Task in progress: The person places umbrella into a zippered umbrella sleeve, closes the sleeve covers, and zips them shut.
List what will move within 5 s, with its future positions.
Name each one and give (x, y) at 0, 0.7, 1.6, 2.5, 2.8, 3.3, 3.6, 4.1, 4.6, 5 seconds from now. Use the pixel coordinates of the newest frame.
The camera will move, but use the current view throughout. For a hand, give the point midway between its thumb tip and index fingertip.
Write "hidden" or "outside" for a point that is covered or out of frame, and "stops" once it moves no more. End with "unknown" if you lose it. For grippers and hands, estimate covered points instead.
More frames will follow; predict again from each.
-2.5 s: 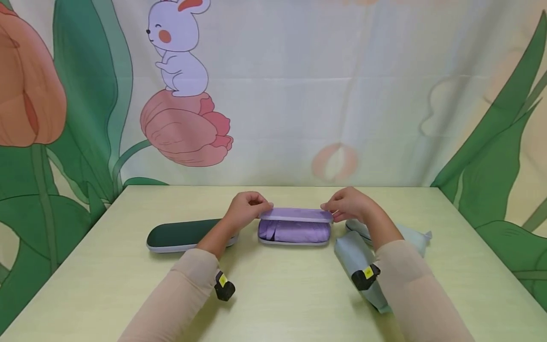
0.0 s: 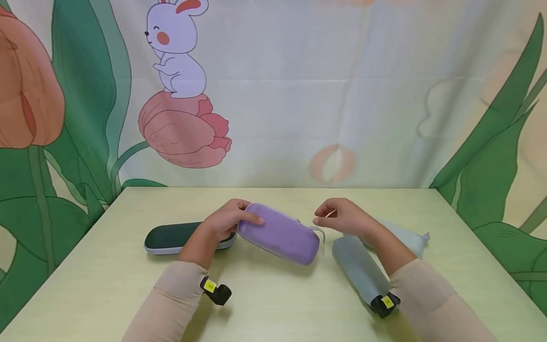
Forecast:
purple zippered umbrella case: (279, 233) (275, 237) (289, 224) (279, 221) (280, 225) (285, 230) (284, 231) (283, 234) (279, 242) (275, 249)
left hand: (259, 213) (263, 201) (269, 226) (262, 229) (262, 232) (263, 231) (261, 231) (260, 232) (253, 236) (247, 240)
right hand: (304, 215) (280, 241) (284, 230) (288, 229) (289, 238) (297, 241) (304, 232) (310, 222) (314, 219) (309, 221)

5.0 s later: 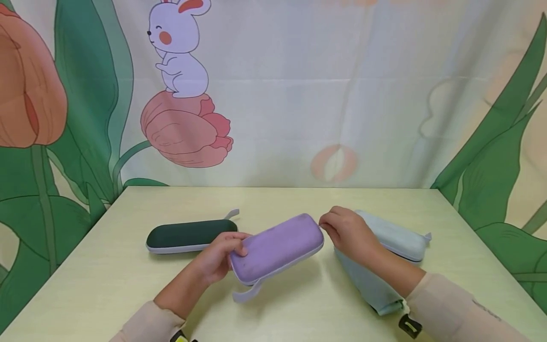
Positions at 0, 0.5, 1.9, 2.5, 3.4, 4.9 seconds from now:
purple zippered umbrella case: (277, 249) (275, 245) (272, 222) (270, 212) (270, 217) (286, 247)
left hand: (249, 240) (244, 233) (237, 209) (245, 200) (252, 210) (270, 231)
right hand: (310, 221) (308, 224) (306, 230) (299, 236) (299, 245) (304, 224)

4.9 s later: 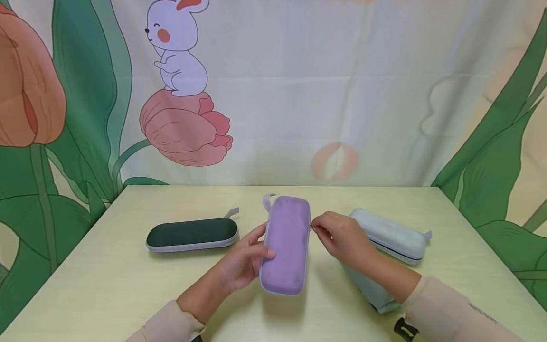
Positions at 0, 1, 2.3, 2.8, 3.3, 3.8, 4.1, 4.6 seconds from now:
purple zippered umbrella case: (286, 245) (286, 255) (278, 224) (284, 234) (284, 245) (283, 249) (279, 251) (279, 243)
left hand: (270, 229) (272, 239) (243, 214) (247, 217) (249, 220) stops
right hand: (304, 223) (312, 215) (315, 214) (316, 215) (313, 226) (313, 233) (318, 237) (331, 240)

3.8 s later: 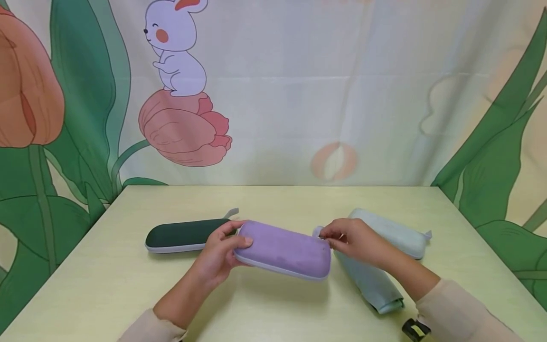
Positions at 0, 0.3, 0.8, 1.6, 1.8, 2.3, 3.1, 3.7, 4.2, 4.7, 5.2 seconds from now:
purple zippered umbrella case: (282, 250) (279, 252) (279, 243) (290, 230) (290, 229) (293, 235) stops
folded light blue umbrella: (368, 273) (368, 273) (368, 273) (368, 273) (368, 273) (368, 273) (367, 272) (378, 274) (396, 276) (395, 278) (399, 280)
left hand: (248, 226) (247, 228) (249, 224) (262, 211) (260, 210) (264, 220) (289, 215) (316, 220) (338, 217) (345, 219) (346, 221)
right hand: (313, 233) (317, 237) (330, 240) (346, 240) (350, 242) (354, 248) (342, 251) (351, 252) (366, 256) (366, 262) (368, 264)

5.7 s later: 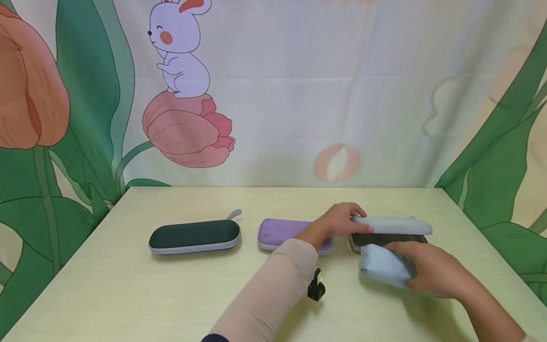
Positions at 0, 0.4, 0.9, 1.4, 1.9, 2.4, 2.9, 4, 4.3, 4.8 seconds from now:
pale blue zippered umbrella case: (391, 234) (390, 232) (388, 232) (387, 233) (387, 233) (388, 236) (389, 241) (391, 244) (390, 245) (391, 250)
folded light blue umbrella: (407, 269) (403, 247) (393, 238) (388, 241) (388, 244) (388, 244) (388, 244) hidden hidden hidden
left hand: (352, 217) (351, 209) (345, 204) (343, 202) (344, 204) (348, 213) (350, 228) (349, 238) (353, 232) (353, 241)
right hand: (377, 256) (379, 234) (369, 228) (364, 231) (386, 218) (407, 207) (396, 221) (397, 232) (398, 235) (404, 238)

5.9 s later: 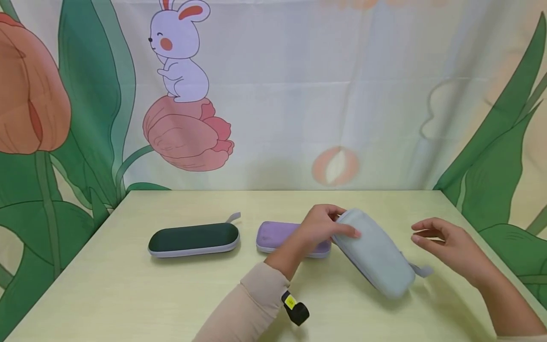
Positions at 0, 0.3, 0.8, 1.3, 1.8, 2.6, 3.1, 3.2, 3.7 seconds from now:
pale blue zippered umbrella case: (373, 254) (362, 244) (353, 236) (347, 219) (324, 216) (315, 221) (324, 228) (327, 231) (334, 241)
left hand: (341, 219) (332, 205) (318, 199) (322, 219) (303, 218) (297, 222) (306, 228) (307, 230) (312, 237)
right hand: (390, 227) (358, 243) (343, 236) (336, 222) (324, 223) (325, 230) (339, 223) (340, 222) (350, 214)

